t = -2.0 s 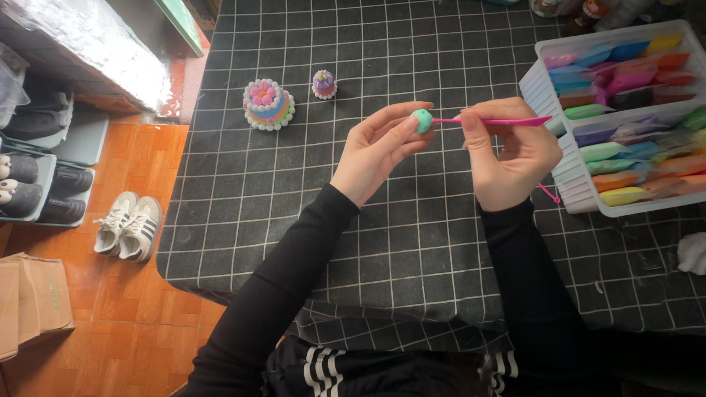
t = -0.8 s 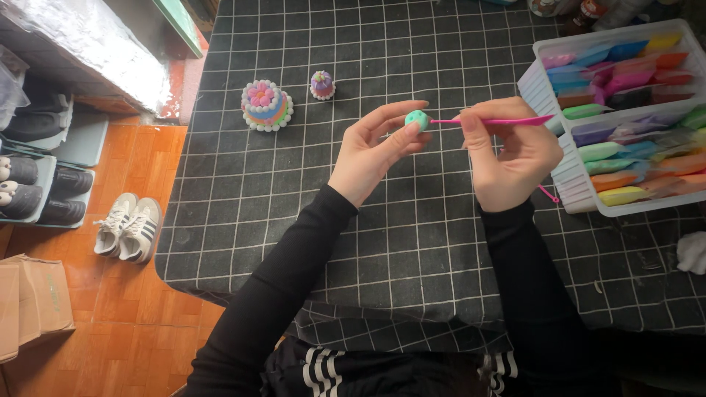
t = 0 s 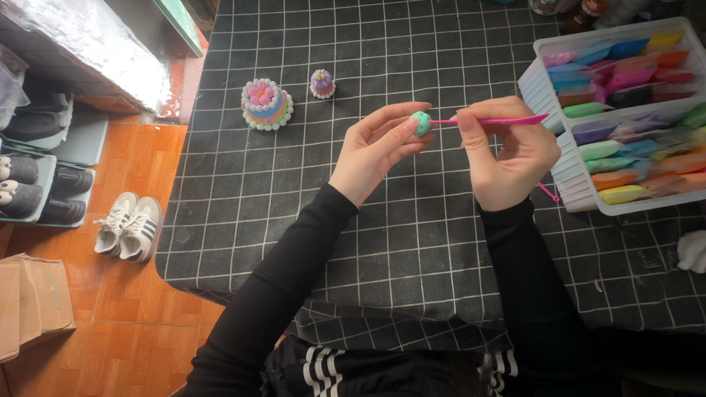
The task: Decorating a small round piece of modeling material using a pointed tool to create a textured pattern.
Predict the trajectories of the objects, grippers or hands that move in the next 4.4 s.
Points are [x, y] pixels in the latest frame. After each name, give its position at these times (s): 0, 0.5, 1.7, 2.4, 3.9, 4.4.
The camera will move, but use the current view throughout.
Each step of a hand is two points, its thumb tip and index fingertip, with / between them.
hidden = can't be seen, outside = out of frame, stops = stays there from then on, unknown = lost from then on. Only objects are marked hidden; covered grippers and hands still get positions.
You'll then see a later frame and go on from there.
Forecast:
pink plastic sculpting tool: [489, 121] [491, 122] [498, 117] [497, 117] [503, 111] [503, 109]
left hand: [413, 120]/[426, 105] [417, 121]/[427, 104] [405, 115]/[425, 100] [428, 134]/[427, 101] [415, 122]/[422, 103] [416, 121]/[424, 107]
right hand: [461, 108]/[465, 115] [462, 108]/[466, 115] [470, 104]/[472, 110] [470, 104]/[472, 112] [478, 98]/[476, 104] [477, 97]/[477, 101]

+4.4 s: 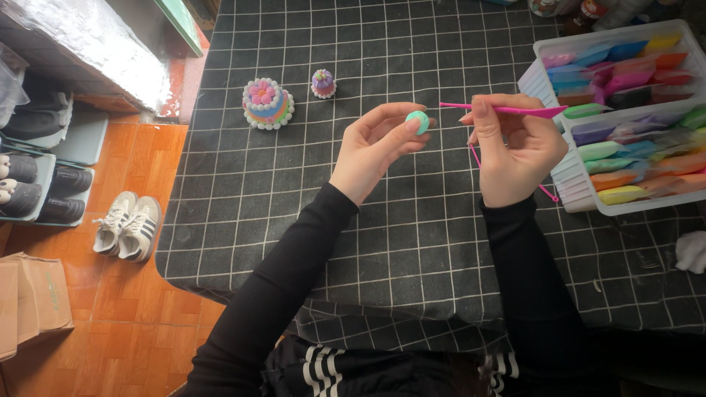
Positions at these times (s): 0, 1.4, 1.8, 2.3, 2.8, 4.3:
mint green clay ball: [417, 122] [413, 122] [410, 121] [408, 121] [407, 119] [399, 120]
pink plastic sculpting tool: [503, 109] [520, 101] [515, 102] [503, 94] stops
left hand: [417, 121]/[424, 107] [409, 116]/[426, 103] [400, 109]/[424, 104] [400, 106]/[424, 106] [398, 109]/[420, 101] [389, 102]/[419, 103]
right hand: [477, 97]/[477, 101] [509, 88]/[490, 93] [500, 90]/[480, 96] [492, 91]/[473, 90] stops

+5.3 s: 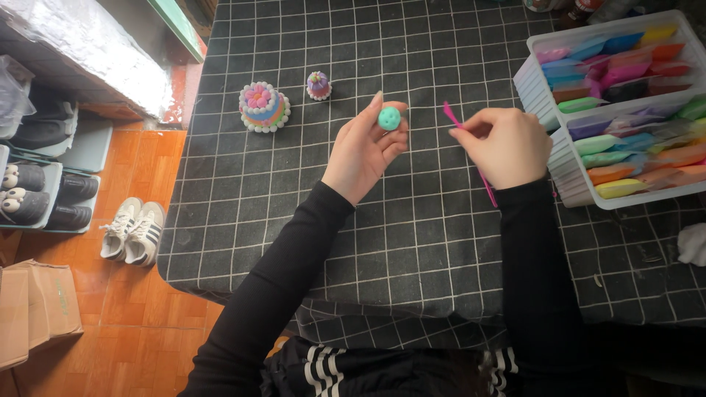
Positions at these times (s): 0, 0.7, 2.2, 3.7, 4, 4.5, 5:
mint green clay ball: [388, 118] [369, 170] [367, 139] [373, 146] [387, 117] [368, 106] [371, 111]
pink plastic sculpting tool: [462, 131] [468, 146] stops
left hand: [379, 101]/[407, 104] [358, 95]/[396, 96] [354, 97]/[397, 91] [337, 96]/[400, 93] [241, 93]/[295, 72] [197, 156]/[253, 131] [216, 162]/[265, 140]
right hand: [460, 132]/[463, 130] [460, 122]/[472, 126] [360, 166]/[386, 88] [367, 157]/[372, 131] [380, 130]/[388, 108] [366, 114]/[367, 96] [369, 125]/[369, 94]

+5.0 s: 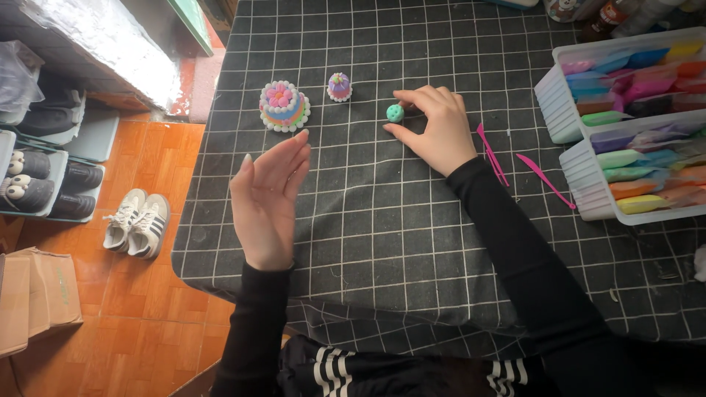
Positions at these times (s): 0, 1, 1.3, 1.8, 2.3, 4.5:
bright pink clay packet: [651, 84] [651, 84] [651, 84] [651, 84] [651, 84] [683, 131]
right hand: [391, 128]/[393, 97] [380, 118]/[392, 107] [376, 129]/[392, 112] [400, 140]/[418, 110] [633, 172]/[628, 174] [691, 143]/[700, 138]

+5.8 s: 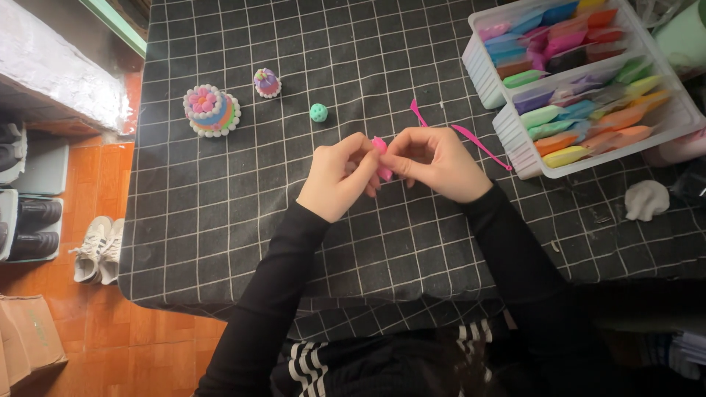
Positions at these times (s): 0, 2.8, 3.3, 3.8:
bright pink clay packet: [382, 159] hidden hidden [556, 41]
left hand: [381, 150]/[385, 165] [403, 165]/[402, 174] [400, 165]/[401, 172] [397, 157]/[402, 161]

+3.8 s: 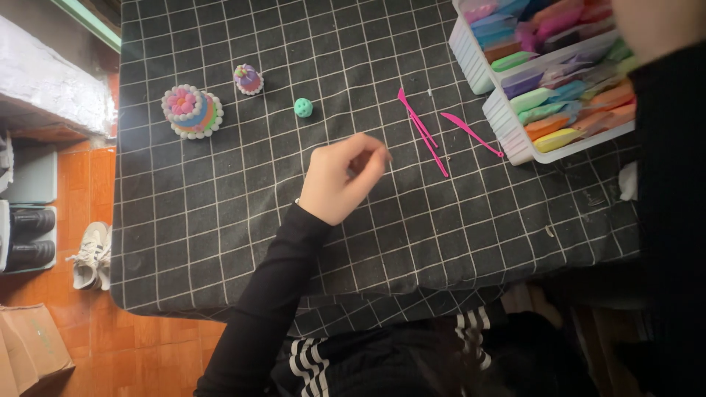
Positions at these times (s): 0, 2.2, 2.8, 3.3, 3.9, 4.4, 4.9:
red clay packet: hidden hidden [334, 152] [324, 160] [315, 158] [304, 158] [304, 168]
left hand: [381, 150]/[386, 154] [360, 138]/[375, 135] [342, 138]/[346, 149] [333, 143]/[341, 156] [335, 159]/[335, 173] [321, 161]/[317, 171] [351, 181]/[330, 134]

